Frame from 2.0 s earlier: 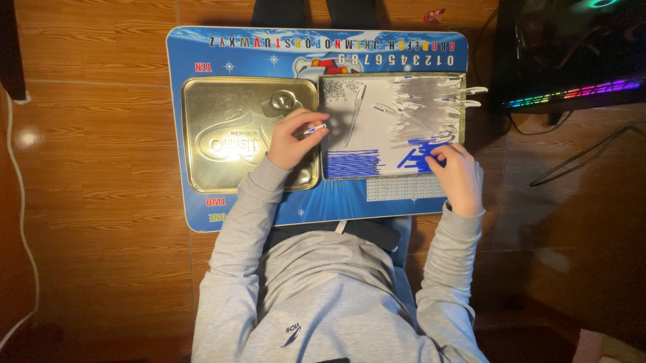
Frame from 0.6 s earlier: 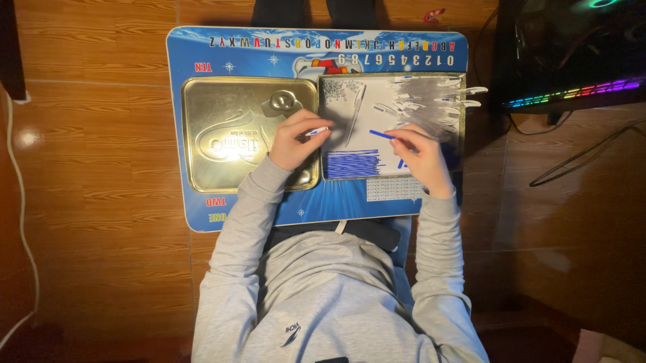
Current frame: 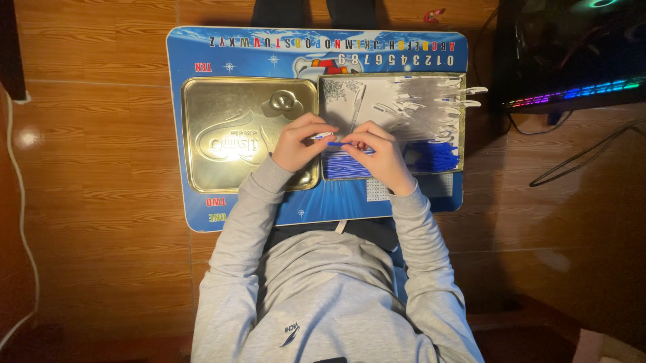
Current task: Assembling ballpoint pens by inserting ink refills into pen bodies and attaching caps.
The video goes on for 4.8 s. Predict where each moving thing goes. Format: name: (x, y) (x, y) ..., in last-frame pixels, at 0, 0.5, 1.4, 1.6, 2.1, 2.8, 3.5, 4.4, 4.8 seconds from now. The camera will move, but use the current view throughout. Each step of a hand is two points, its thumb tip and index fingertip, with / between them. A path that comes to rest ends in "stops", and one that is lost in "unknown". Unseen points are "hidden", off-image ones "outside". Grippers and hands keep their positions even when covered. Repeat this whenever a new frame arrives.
clear pen body with white clip: (320, 136) (322, 138) (325, 137) (325, 137) (325, 139) hidden hidden (242, 106) (281, 104)
left hand: (334, 138)/(335, 132) (335, 140)/(336, 136) (336, 140)/(336, 135) (336, 141)/(335, 136) (336, 140)/(338, 134) (313, 116)/(321, 107) (309, 113)/(313, 95) (248, 112)/(243, 100) (278, 115)/(281, 103)
right hand: (344, 145)/(343, 141) (342, 140)/(342, 136) (348, 139)/(346, 133) (350, 138)/(350, 134) (349, 136)/(353, 134) (393, 136)/(387, 133) stops

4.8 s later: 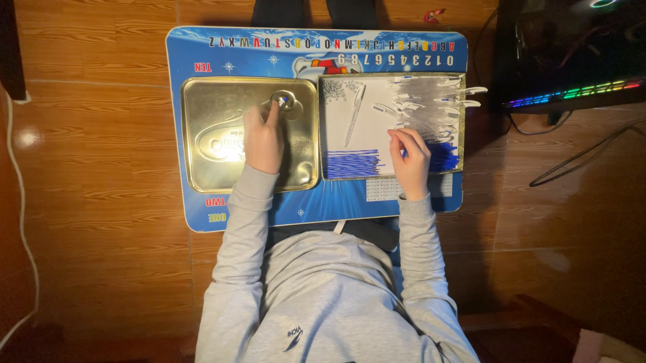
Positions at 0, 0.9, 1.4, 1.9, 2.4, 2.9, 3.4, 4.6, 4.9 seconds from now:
clear pen body with white clip: (280, 105) (309, 99) stops
clear pen body with white clip: hidden hidden hidden (408, 134) (352, 136) (298, 121) (310, 119) (313, 112) (320, 128)
small metal spring: hidden hidden hidden hidden hidden hidden hidden (356, 101) (336, 124)
left hand: (276, 115)/(280, 103) (312, 117)/(315, 106) (315, 120)/(321, 107) (319, 118)/(326, 106) (324, 126)/(331, 121) (299, 117)/(306, 109) (314, 118)/(316, 106) (314, 120)/(319, 107) (328, 129)/(329, 120)
right hand: (392, 135)/(387, 134) (403, 137)/(405, 129) (408, 141)/(408, 136) (401, 137)/(401, 136) (362, 142)/(356, 140) (342, 126)/(338, 118) (353, 110)/(350, 103) (354, 105)/(357, 105) (337, 131)/(340, 125)

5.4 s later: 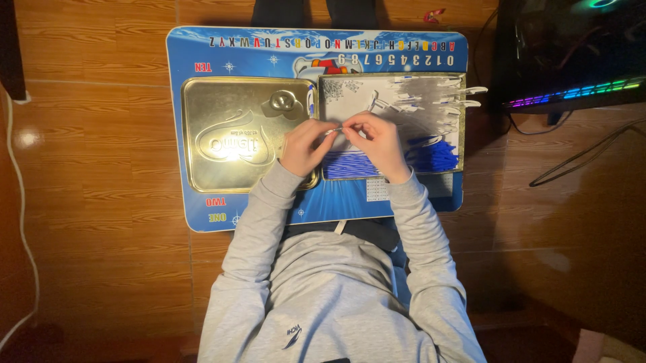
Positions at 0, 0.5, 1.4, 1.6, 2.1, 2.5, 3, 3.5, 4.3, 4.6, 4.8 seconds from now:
blue ink refill: hidden hidden hidden hidden (350, 153) (352, 153) (367, 127) (362, 128) (351, 139) stops
right hand: (344, 132)/(344, 126) (342, 132)/(341, 125) (363, 159)/(362, 150) (363, 162)/(364, 157) (362, 159)/(367, 160) (365, 160)/(372, 158) (368, 143)/(367, 114) (361, 146)/(363, 110) (360, 147)/(348, 138) (360, 143)/(350, 138) (362, 142)/(351, 137)

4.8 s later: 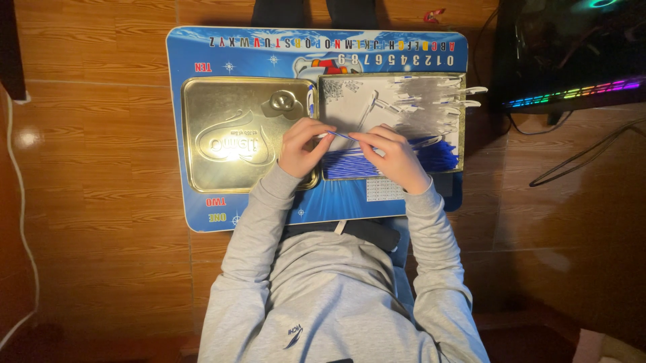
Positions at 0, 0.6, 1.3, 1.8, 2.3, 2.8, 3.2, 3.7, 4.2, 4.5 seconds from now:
blue ink refill: (351, 139) (353, 136) (358, 127) (355, 131) hidden hidden hidden hidden hidden hidden
right hand: (361, 142)/(350, 137) (363, 140)/(353, 133) (385, 124)/(381, 120) (383, 128)/(371, 128) (390, 118)/(394, 103) (415, 137)/(421, 134) (428, 161)/(434, 155) (437, 165)/(438, 161) (435, 163)/(436, 162) (426, 151)/(431, 147)

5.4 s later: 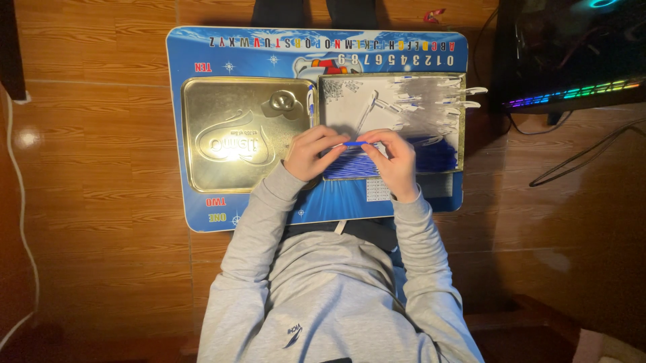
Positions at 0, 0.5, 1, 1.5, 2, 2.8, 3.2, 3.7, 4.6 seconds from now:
clear pen body with white clip: (334, 146) (337, 146) (336, 145) (338, 145) (344, 152) (298, 116) (295, 117) (288, 152) (259, 108)
blue pen grip cap: (356, 143) (356, 144) (354, 143) (356, 141) (362, 147) (308, 103) (298, 104) hidden hidden
left hand: (344, 145)/(347, 141) (346, 147)/(347, 141) (345, 146)/(348, 141) (346, 146)/(349, 139) (352, 151)/(355, 144) (301, 114)/(311, 95) (291, 109)/(299, 93) (281, 104)/(286, 101) (267, 102)/(264, 92)
right hand: (361, 144)/(367, 142) (359, 145)/(364, 143) (358, 143)/(362, 141) (360, 142)/(367, 145) (365, 144)/(371, 143) (391, 125)/(380, 122) stops

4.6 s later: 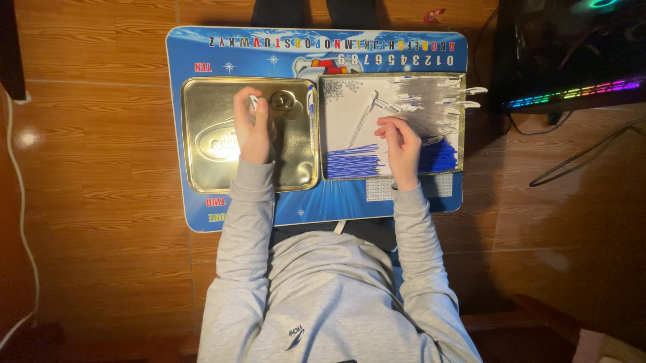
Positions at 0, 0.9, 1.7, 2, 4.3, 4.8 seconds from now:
clear pen body with white clip: (257, 107) (242, 126) (256, 124) (284, 105) (321, 97) (310, 90)
left hand: (265, 101)/(262, 91) (247, 102)/(246, 123) (269, 114)/(269, 100) (288, 119)/(289, 112) (322, 123)/(320, 101) (323, 112)/(328, 100)
right hand: (387, 122)/(376, 124) (386, 123)/(375, 124) (385, 123)/(374, 123) (384, 123)/(374, 123) (521, 230)/(519, 202) (390, 132)/(392, 122)

